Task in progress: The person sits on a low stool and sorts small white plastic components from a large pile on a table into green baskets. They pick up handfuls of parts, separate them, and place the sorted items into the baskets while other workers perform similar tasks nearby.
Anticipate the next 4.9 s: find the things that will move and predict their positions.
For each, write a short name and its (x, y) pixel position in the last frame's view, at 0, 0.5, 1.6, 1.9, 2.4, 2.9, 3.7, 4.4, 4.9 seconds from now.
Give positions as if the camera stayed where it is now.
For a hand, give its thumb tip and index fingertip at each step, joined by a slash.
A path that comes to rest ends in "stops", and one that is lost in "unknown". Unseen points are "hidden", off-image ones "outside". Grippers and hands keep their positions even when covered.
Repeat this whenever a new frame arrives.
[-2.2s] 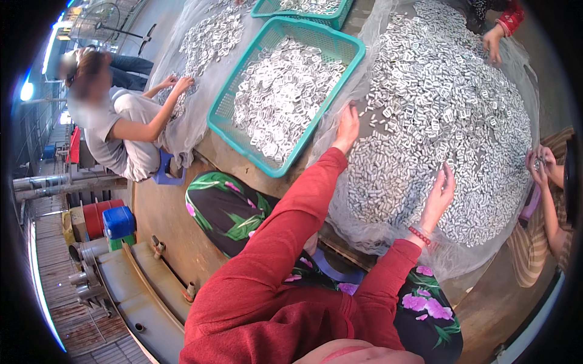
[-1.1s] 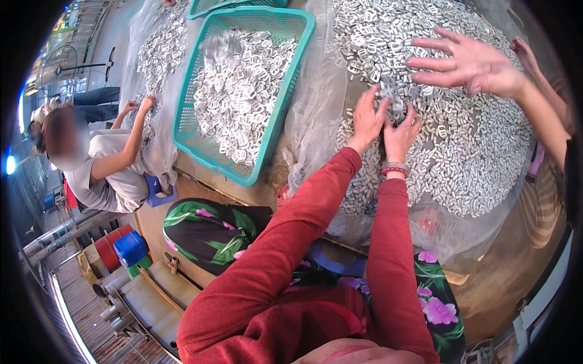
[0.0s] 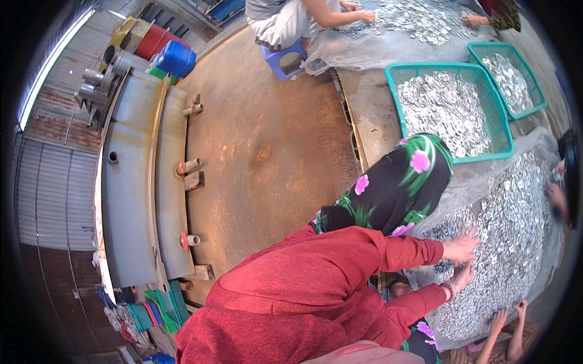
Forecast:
handful of white plastic buckles: (462, 259) (461, 263) (468, 272) (472, 234) hidden hidden hidden hidden hidden
left hand: (468, 259)/(477, 242) (463, 254)/(469, 245) (473, 272)/(478, 271) (470, 248)/(484, 239) (220, 164)/(209, 144) (289, 132)/(281, 119) (300, 88)/(292, 83) (290, 81)/(290, 81) (378, 16)/(372, 5)
right hand: (472, 260)/(471, 258) (473, 260)/(469, 258) (467, 272)/(471, 266) (477, 230)/(470, 230) (455, 171)/(462, 160) (423, 120)/(439, 104) (409, 123)/(412, 122) (402, 122)/(409, 124) (388, 110)/(396, 105)

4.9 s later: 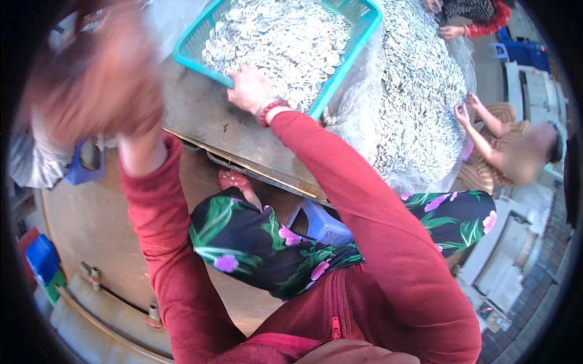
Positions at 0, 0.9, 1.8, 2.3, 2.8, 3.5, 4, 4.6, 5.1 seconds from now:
handful of white plastic buckles: hidden hidden hidden (424, 123) (417, 126) (406, 131) (406, 122) (405, 118) (404, 116)
handful of white plastic buckles: hidden hidden hidden (420, 148) (418, 168) (427, 168) (397, 140) (410, 155) (428, 164)
right hand: (230, 92)/(232, 76) (480, 102)/(476, 92) (412, 141)/(407, 136) (428, 143)/(419, 139) (424, 160)/(420, 154) (432, 159)/(428, 155) (395, 140)/(397, 134) (419, 145)/(411, 142) (432, 157)/(430, 148)

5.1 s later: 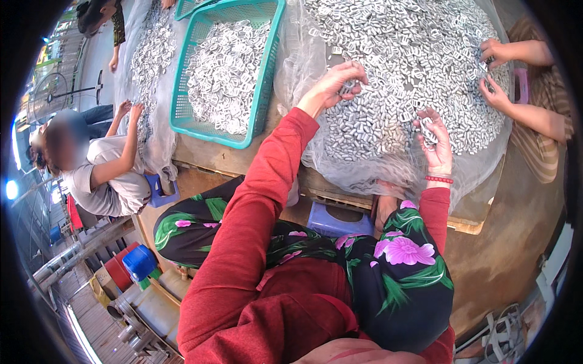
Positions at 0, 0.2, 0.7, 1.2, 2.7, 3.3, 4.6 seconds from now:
handful of white plastic buckles: (348, 87) (355, 88) (372, 89) (364, 87) (358, 73) hidden (305, 59)
handful of white plastic buckles: (427, 133) (427, 134) (427, 136) hidden (398, 87) (418, 125) (305, 59)
left hand: (361, 73)/(360, 76) (358, 93)/(349, 84) (387, 76)/(393, 80) (373, 81)/(372, 82) (365, 62)/(362, 64) (383, 85)/(381, 74) (284, 48)/(300, 33)
right hand: (428, 121)/(426, 108) (410, 121)/(412, 115) (429, 130)/(432, 127) (405, 112)/(410, 110) (397, 99)/(395, 82) (425, 111)/(416, 108) (448, 104)/(439, 94)

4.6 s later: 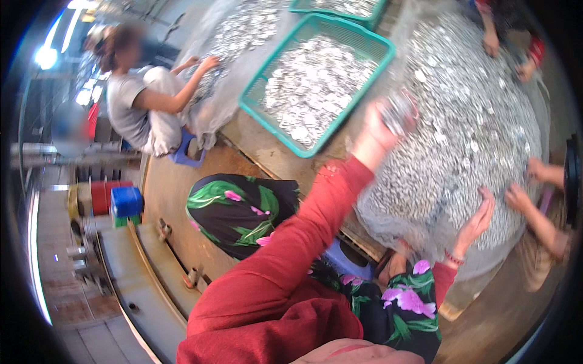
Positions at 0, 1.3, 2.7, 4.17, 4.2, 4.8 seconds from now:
handful of white plastic buckles: hidden (427, 134) hidden (435, 145) (429, 142) (432, 139)
left hand: (386, 96)/(404, 90) (428, 122)/(429, 131) (431, 149)/(421, 138) (436, 152)/(432, 148) (435, 151)/(431, 149) (415, 125)/(411, 117)
right hand: (486, 201)/(482, 190) (466, 177)/(466, 173) (441, 189)/(449, 188) (470, 186)/(469, 176) (470, 183)/(469, 172) (463, 176)/(465, 166)

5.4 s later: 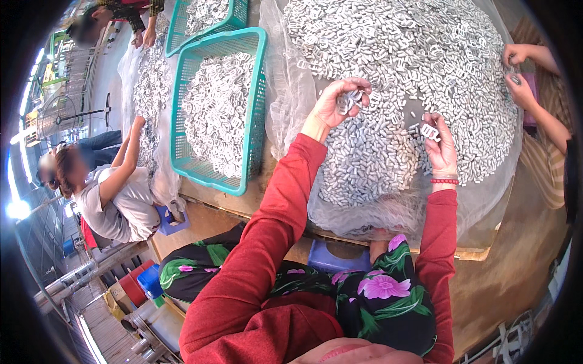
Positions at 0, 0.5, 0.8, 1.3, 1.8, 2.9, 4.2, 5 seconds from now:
handful of white plastic buckles: (351, 100) (379, 95) (342, 96) (337, 97) (332, 97) (388, 96) hidden hidden
handful of white plastic buckles: (429, 132) (423, 138) (424, 139) (425, 141) hidden (436, 152) (431, 177) (432, 173)
left hand: (354, 83)/(367, 87) (388, 101)/(375, 102) (337, 74)/(348, 83) (382, 85)/(377, 78) (317, 74)/(330, 89) (394, 79)/(397, 82) (395, 115)/(389, 110) (399, 109)/(398, 102)
right hand: (441, 118)/(432, 115) (424, 127)/(417, 114) (400, 120)/(402, 110) (431, 129)/(428, 132) (389, 83)/(392, 76) (456, 135)/(435, 118) (439, 161)/(434, 149) (440, 160)/(429, 147)

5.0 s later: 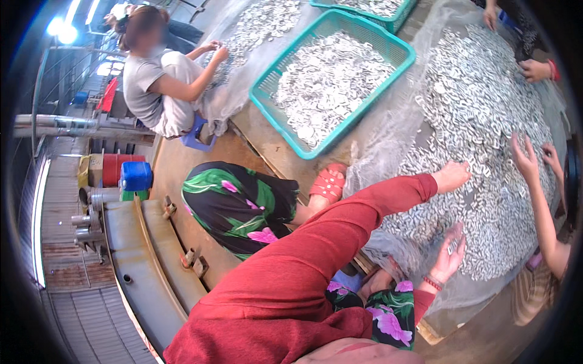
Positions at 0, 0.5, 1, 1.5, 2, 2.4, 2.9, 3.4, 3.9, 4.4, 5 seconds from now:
handful of white plastic buckles: (453, 246) (438, 219) hidden hidden hidden hidden hidden hidden hidden hidden hidden
left hand: (458, 184)/(460, 178) (443, 200)/(452, 207) (346, 89)/(371, 88) (418, 117)/(417, 117) (424, 88)/(414, 76) (448, 141)/(439, 126) (450, 181)/(445, 166) (416, 188)/(425, 180) (418, 183)/(420, 179) (424, 187)/(419, 182) (402, 203)/(394, 195)
right hand: (464, 239)/(463, 225) (443, 216)/(448, 202) (483, 238)/(492, 224) (471, 217)/(485, 205) (483, 170)/(492, 165) (454, 156)/(468, 153) (454, 188)/(459, 182) (447, 193)/(446, 184) (462, 194)/(460, 199) (450, 218)/(443, 207) (466, 231)/(451, 232)

